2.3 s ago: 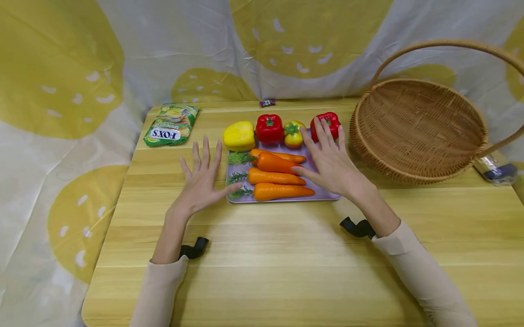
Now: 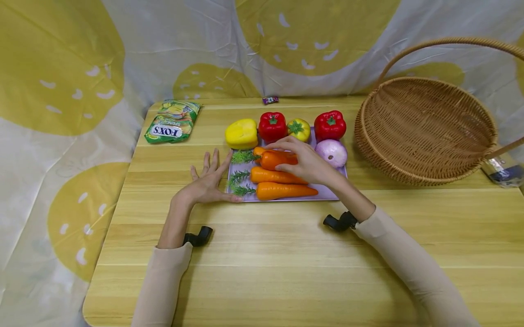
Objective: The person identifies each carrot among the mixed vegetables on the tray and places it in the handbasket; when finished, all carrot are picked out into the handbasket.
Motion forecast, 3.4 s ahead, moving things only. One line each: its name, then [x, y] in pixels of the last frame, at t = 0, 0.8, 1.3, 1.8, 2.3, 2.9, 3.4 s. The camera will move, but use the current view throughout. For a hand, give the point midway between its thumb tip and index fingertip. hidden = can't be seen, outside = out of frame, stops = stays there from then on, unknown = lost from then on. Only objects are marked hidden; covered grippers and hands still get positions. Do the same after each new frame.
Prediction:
dark orange carrot: [281, 161] [280, 160] [281, 161] [282, 160] [295, 155] [358, 122] [400, 111]
right hand: [266, 158] [263, 163] [262, 163] [264, 161] [277, 149] [343, 104] [392, 87]

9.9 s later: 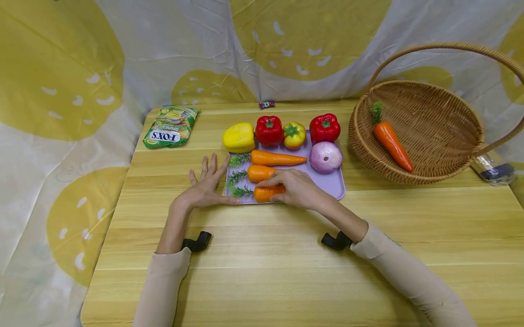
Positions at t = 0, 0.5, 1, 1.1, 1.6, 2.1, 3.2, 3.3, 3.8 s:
orange carrot: [275, 192] [275, 192] [276, 193] [276, 191] [282, 184] [303, 166] [378, 117] [384, 115] [409, 114]
right hand: [258, 194] [258, 195] [258, 195] [258, 194] [264, 184] [285, 162] [358, 99] [364, 96] [386, 99]

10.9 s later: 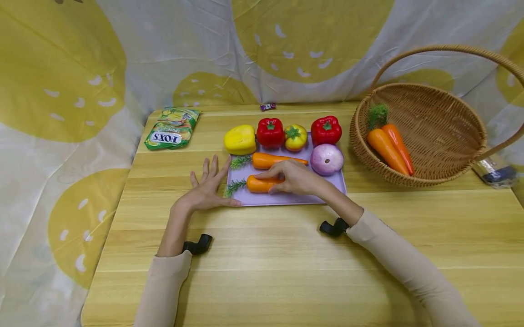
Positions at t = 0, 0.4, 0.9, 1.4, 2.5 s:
orange carrot: [269, 184] [272, 181] [284, 172] [317, 145] [415, 103]
right hand: [258, 185] [259, 180] [273, 171] [305, 140] [406, 93]

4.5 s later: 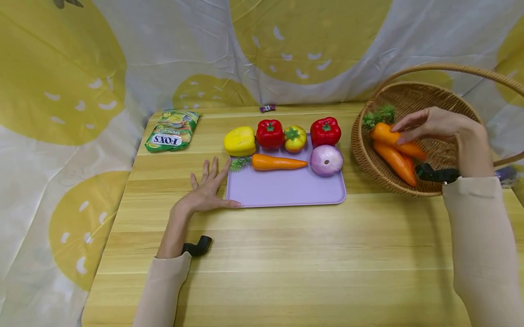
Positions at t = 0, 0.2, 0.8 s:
right hand: [390, 137] [393, 133] [384, 123]

